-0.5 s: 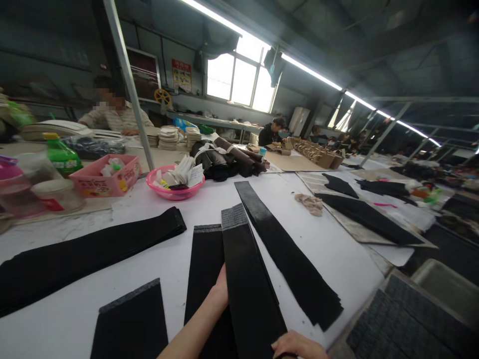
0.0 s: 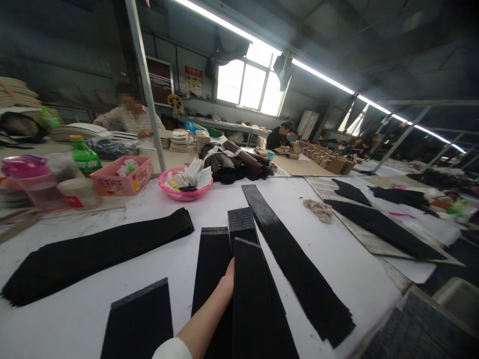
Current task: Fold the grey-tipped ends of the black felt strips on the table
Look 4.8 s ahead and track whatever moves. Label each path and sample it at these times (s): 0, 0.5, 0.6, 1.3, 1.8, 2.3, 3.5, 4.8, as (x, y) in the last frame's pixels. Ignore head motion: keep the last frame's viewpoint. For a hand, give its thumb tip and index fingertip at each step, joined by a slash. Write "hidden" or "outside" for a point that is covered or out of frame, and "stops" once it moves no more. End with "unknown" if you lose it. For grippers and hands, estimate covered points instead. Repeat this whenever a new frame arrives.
black felt strip with grey tip: (257, 338) outside outside outside outside outside outside outside

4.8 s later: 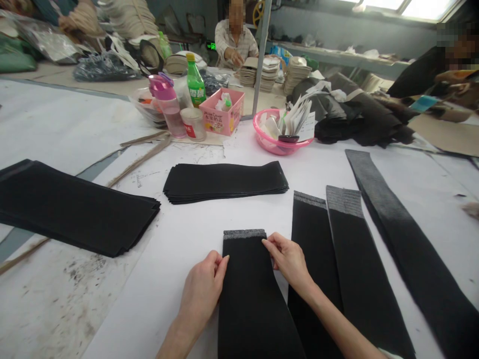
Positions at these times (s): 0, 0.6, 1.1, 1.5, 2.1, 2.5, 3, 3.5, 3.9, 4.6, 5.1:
black felt strip with grey tip: (253, 307) (252, 307) (251, 299) (251, 299) (251, 302) (253, 310) (253, 319) (253, 324) (253, 319) stops
left hand: (226, 258)/(220, 273) (226, 255)/(220, 271) (227, 256)/(220, 271) (226, 255)/(220, 271) (226, 255)/(220, 270) (226, 257)/(221, 268) (231, 260)/(246, 246) (231, 260)/(247, 247) (236, 244)/(240, 242) (232, 241)/(236, 236) (232, 243)/(236, 238)
right hand: (266, 241)/(270, 253) (265, 239)/(270, 251) (266, 240)/(270, 248) (267, 240)/(271, 248) (266, 240)/(271, 248) (266, 241)/(269, 241) (263, 242)/(260, 243) (251, 237)/(251, 230) (246, 237)/(249, 232) (247, 238)/(246, 235) (247, 238)/(246, 238)

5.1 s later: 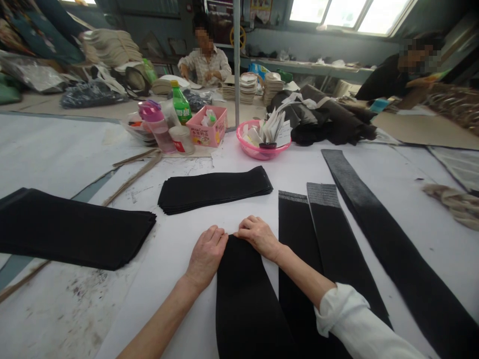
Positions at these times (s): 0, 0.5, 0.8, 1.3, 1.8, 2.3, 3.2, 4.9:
black felt strip with grey tip: (247, 304) (247, 303) (247, 302) (247, 303) (247, 308) (250, 315) (249, 314) hidden
left hand: (225, 242)/(228, 238) (223, 242)/(228, 234) (221, 244)/(229, 233) (222, 244)/(230, 234) (214, 248)/(223, 238) (226, 245)/(230, 239) (232, 247)/(240, 237) unknown

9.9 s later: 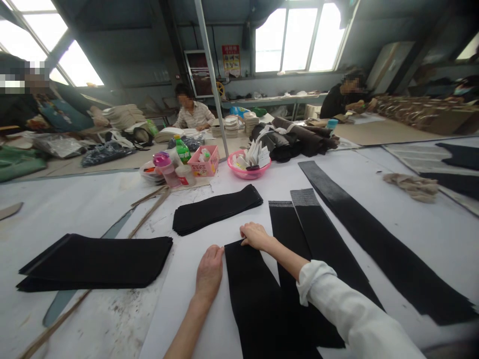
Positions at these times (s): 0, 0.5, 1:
black felt strip with grey tip: (256, 307) (258, 311) (264, 325)
left hand: (220, 255)/(225, 252) (223, 254)/(223, 248) (234, 257)/(233, 261)
right hand: (242, 244)/(242, 237) (242, 247)/(243, 244) (248, 257)/(254, 255)

